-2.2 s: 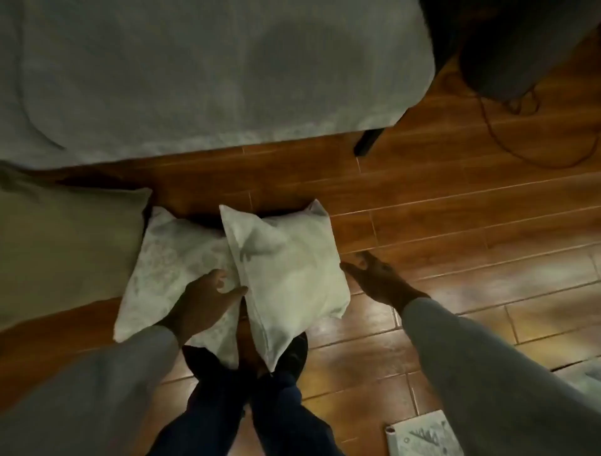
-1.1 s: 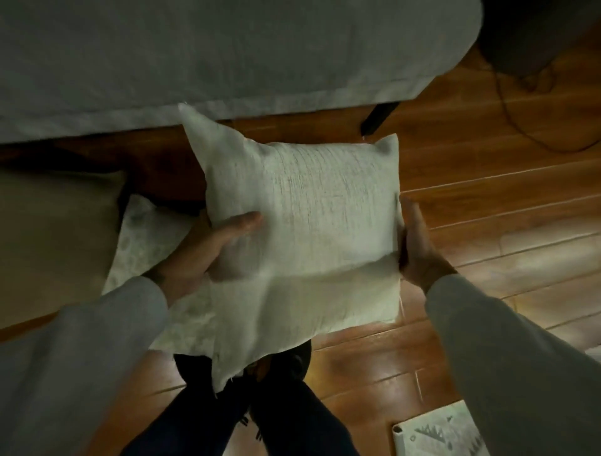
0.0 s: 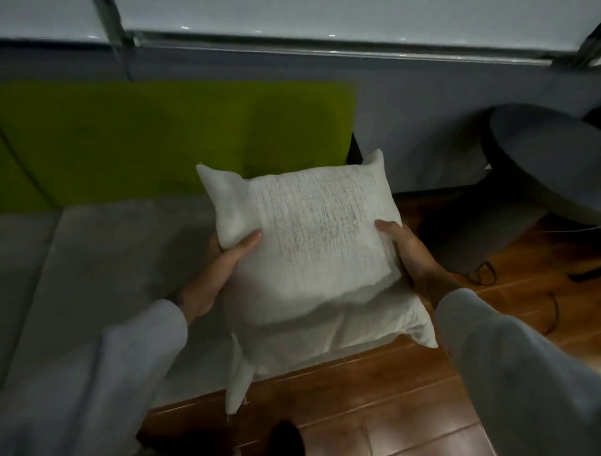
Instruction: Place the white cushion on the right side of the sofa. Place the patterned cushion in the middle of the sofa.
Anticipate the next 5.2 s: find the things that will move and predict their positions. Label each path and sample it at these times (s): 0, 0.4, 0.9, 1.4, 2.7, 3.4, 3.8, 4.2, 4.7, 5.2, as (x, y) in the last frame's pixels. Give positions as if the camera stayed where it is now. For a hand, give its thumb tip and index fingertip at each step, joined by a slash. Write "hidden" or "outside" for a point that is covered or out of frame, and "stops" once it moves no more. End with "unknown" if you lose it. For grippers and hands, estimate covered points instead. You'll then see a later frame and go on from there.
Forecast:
white cushion: (315, 263) (314, 258) (324, 247) stops
floral patterned cushion: outside outside outside outside outside (65, 334) (144, 293) (140, 290) (177, 279) (177, 279)
left hand: (262, 233)/(251, 224) (279, 264)/(250, 246) outside/(75, 407) outside outside outside (11, 285)/(30, 279) outside outside outside
right hand: (376, 221)/(379, 220) (352, 233)/(374, 223) (173, 432)/(212, 380) outside outside (9, 297)/(116, 253) (143, 240)/(204, 234) (105, 254)/(163, 236) outside outside

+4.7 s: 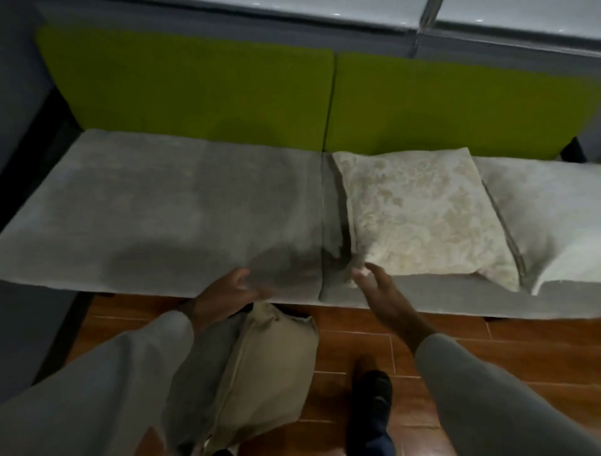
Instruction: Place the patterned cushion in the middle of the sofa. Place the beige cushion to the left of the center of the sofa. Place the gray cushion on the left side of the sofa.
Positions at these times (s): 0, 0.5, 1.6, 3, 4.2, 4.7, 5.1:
beige cushion: (268, 376) (268, 376) (265, 397) (272, 220) (278, 218) stops
gray cushion: (202, 381) (202, 381) (202, 381) (202, 381) (202, 381) (193, 364) (172, 381)
left hand: (273, 288)/(253, 270) (260, 363)/(248, 345) (233, 368)/(228, 360) (234, 160)/(220, 163) (137, 347)/(136, 342) (170, 340)/(171, 341) (136, 364)/(148, 360)
right hand: (353, 269)/(364, 261) (316, 357)/(327, 355) (327, 367)/(328, 379) (306, 169)/(320, 164) (214, 368)/(242, 360) (223, 354)/(245, 358) (208, 366)/(232, 368)

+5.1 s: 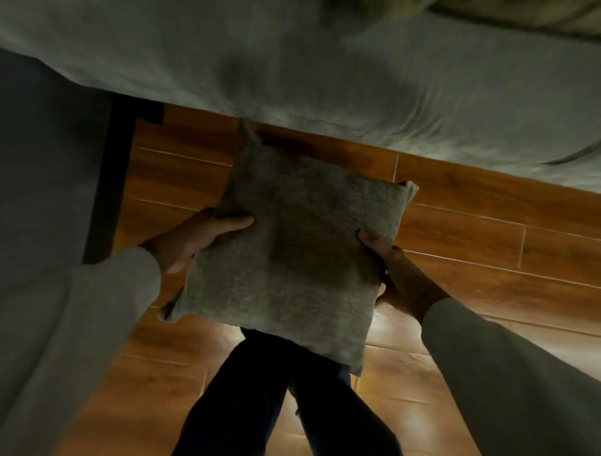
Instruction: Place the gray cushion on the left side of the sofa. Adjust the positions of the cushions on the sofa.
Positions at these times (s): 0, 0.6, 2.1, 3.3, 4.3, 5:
beige cushion: (498, 14) (498, 14) (498, 14) (498, 14) outside outside
gray cushion: (296, 249) hidden hidden outside outside outside

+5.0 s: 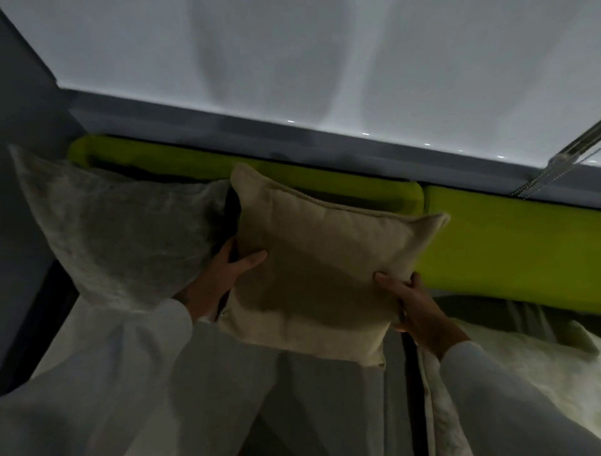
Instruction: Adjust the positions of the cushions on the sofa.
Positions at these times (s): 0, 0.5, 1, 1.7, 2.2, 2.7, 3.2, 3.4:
floral patterned cushion: (526, 376) (526, 376) (526, 376) (526, 376) outside outside (600, 310) (592, 310)
left hand: (266, 252)/(254, 231) (241, 194)/(245, 200) (267, 183)/(260, 169) (471, 380)/(462, 380) (490, 372)/(453, 366) (548, 309)/(470, 276) (466, 230)/(457, 219) (445, 217)/(433, 214)
right hand: (374, 273)/(394, 264) (416, 229)/(410, 230) (445, 244)/(442, 246) outside outside/(589, 389) outside outside outside

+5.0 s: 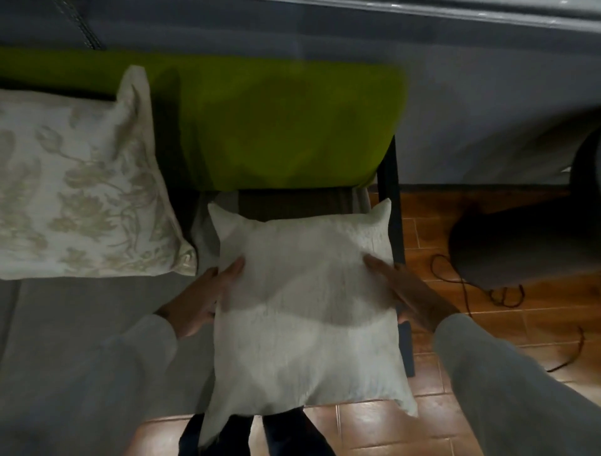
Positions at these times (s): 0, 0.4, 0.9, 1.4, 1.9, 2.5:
white cushion: (308, 310) (301, 208) (292, 183) (284, 179) (285, 189) (285, 189)
left hand: (241, 257)/(236, 266) (225, 169)/(209, 164) (189, 109)/(177, 80) (141, 71)/(144, 71) (256, 191)/(268, 131) (237, 152)/(226, 72)
right hand: (364, 257)/(375, 265) (367, 180)/(387, 174) (388, 127)/(399, 118) (421, 90)/(418, 96) (306, 181)/(300, 120) (313, 142)/(318, 68)

